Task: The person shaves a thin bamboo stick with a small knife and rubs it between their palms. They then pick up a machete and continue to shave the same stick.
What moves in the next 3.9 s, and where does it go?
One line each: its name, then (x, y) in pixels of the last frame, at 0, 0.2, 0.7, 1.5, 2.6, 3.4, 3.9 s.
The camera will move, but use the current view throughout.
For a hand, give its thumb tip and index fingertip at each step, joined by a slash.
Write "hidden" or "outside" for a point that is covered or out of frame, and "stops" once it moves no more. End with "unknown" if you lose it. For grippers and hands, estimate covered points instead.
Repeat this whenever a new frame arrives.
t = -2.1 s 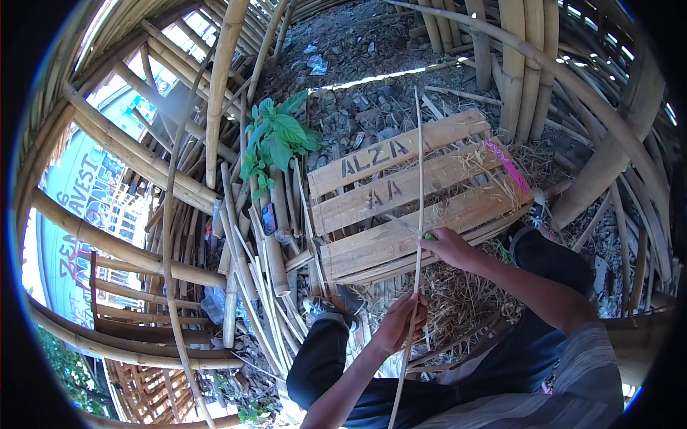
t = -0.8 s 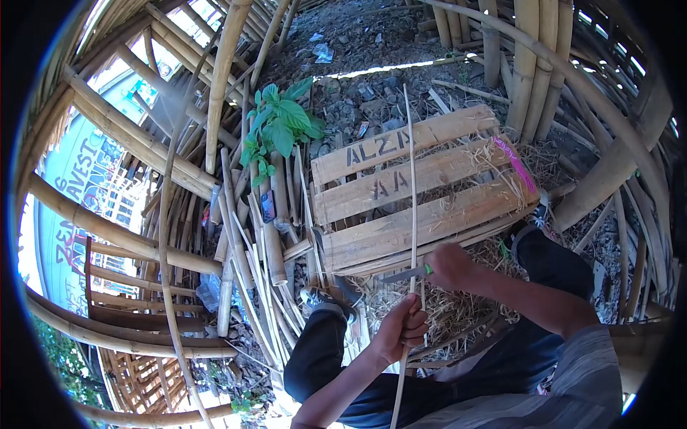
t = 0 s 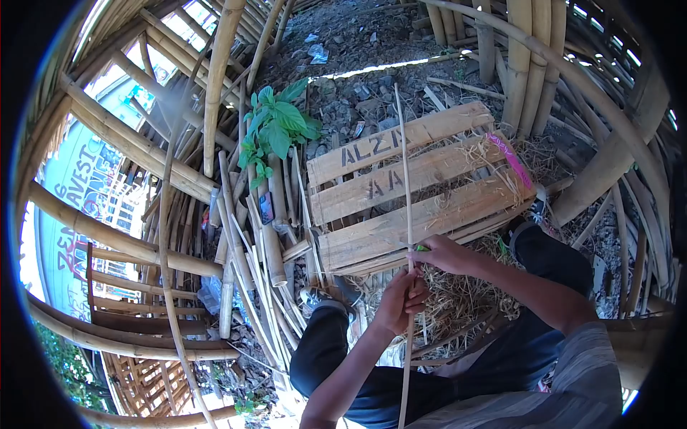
thin bamboo stick: (411, 257) (422, 254) (414, 252) (398, 253) (421, 257) (418, 255) (405, 244)
small green-handled knife: (413, 248) (418, 217) (413, 241) (422, 243) (430, 211) (418, 235) (412, 253)
left hand: (414, 273)/(420, 276) (427, 268)/(432, 270) (420, 266)/(417, 253) (400, 262)/(407, 260) (424, 292)/(420, 308) (412, 284)/(424, 298) (403, 279)/(412, 290)
right hand: (411, 255)/(420, 262) (420, 236)/(427, 243) (417, 266)/(422, 263) (426, 251)/(436, 254) (443, 220)/(453, 223) (434, 244)/(443, 243) (429, 259)/(437, 256)

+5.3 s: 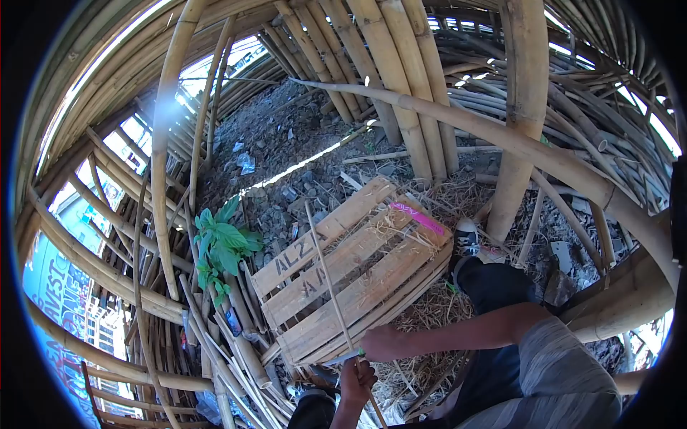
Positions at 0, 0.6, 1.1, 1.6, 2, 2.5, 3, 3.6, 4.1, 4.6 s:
small green-handled knife: (349, 356) (353, 333) (348, 342) (350, 325) (354, 310) (356, 301) (355, 313) (352, 352) (355, 363) (356, 359)
left hand: (352, 355)/(362, 362) (349, 347)/(360, 348) (353, 349)/(359, 356) (358, 354)/(363, 368) (367, 357)/(371, 371) (363, 359)/(367, 374) (370, 362)/(370, 377) (362, 360)/(363, 376) stops
right hand: (371, 351)/(374, 346) (374, 331)/(375, 326) (369, 339)/(373, 333) (370, 328)/(377, 325) (370, 315)/(378, 310) (371, 308)/(379, 305) (373, 316)/(383, 313) (373, 347)/(381, 341) stops

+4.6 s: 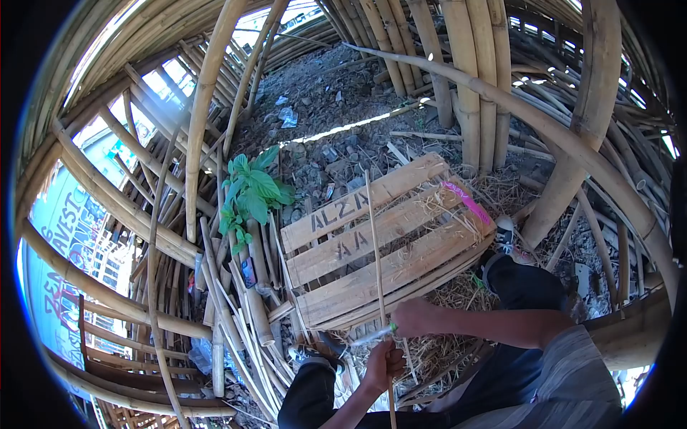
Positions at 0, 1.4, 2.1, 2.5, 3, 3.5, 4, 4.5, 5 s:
small green-handled knife: (379, 334) (381, 310) stops
right hand: (402, 328)/(407, 323) (400, 312)/(407, 306) (399, 315)/(407, 310) unknown

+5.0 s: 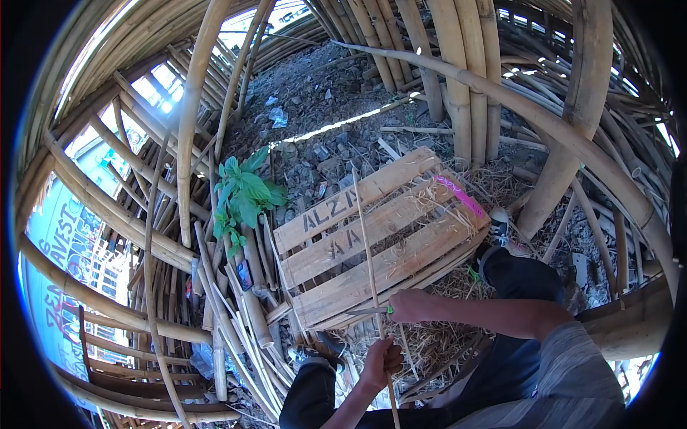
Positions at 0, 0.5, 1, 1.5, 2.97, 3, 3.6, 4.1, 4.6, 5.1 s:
small green-handled knife: (376, 310) (375, 306) (378, 293) (377, 291) (372, 326) (371, 327) (375, 310) (375, 310) (374, 318) (374, 318)
right hand: (393, 314)/(402, 309) (395, 308)/(402, 302) (395, 298)/(404, 294) (396, 296)/(403, 291) (391, 326)/(398, 320) (390, 325)/(398, 319) (395, 314)/(402, 309) (394, 315)/(402, 308) (393, 321)/(400, 312) (394, 320)/(399, 314)

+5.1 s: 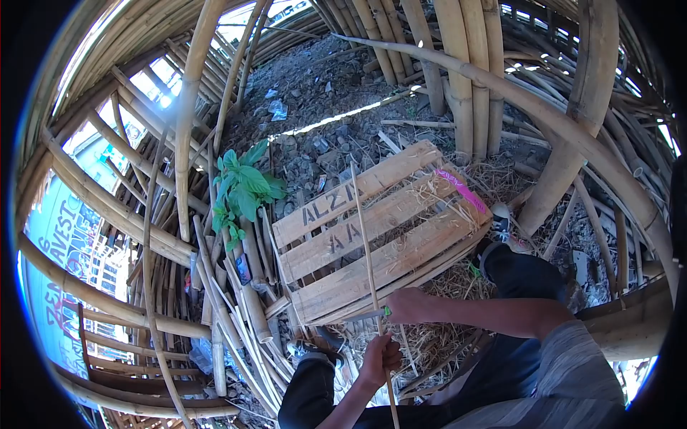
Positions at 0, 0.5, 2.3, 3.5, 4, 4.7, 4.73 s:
small green-handled knife: (374, 314) (373, 314) (374, 316) (374, 299) (373, 297) (375, 294) (378, 282)
right hand: (394, 316)/(399, 309) (394, 317)/(398, 309) (393, 317)/(399, 310) (394, 305)/(401, 299) (395, 300)/(403, 296) (398, 297)/(404, 294) (399, 289)/(406, 287)

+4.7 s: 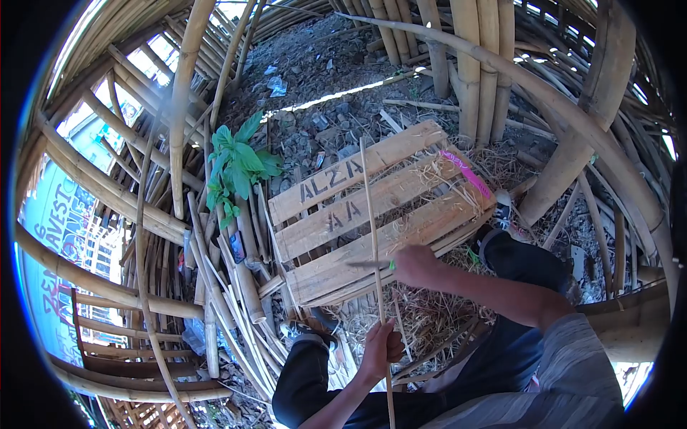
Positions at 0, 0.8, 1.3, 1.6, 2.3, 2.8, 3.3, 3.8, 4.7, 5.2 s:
thin bamboo stick: (378, 281) (379, 262) (388, 253) (375, 259) (375, 269) (370, 263) (393, 230) (380, 232) (371, 245) (378, 245)
small green-handled knife: (378, 264) (374, 237) (395, 206) (375, 244) (370, 284) (376, 255) (395, 182) (373, 279) (387, 237) (391, 214)
left hand: (389, 320)/(386, 336) (383, 291)/(393, 306) (388, 281)/(400, 296) (377, 280)/(388, 288) (394, 296)/(384, 298) (391, 296)/(380, 295) (390, 266)/(396, 286) (395, 284)/(392, 289) (394, 296)/(379, 302) (400, 296)/(383, 303)
right hand: (399, 272)/(406, 270) (376, 263)/(384, 264) (388, 232)/(394, 239) (382, 264)/(392, 264) (393, 285)/(401, 280) (389, 263)/(401, 262) (385, 209)/(390, 220) (395, 279)/(405, 273) (398, 250)/(405, 251) (402, 232)/(414, 235)

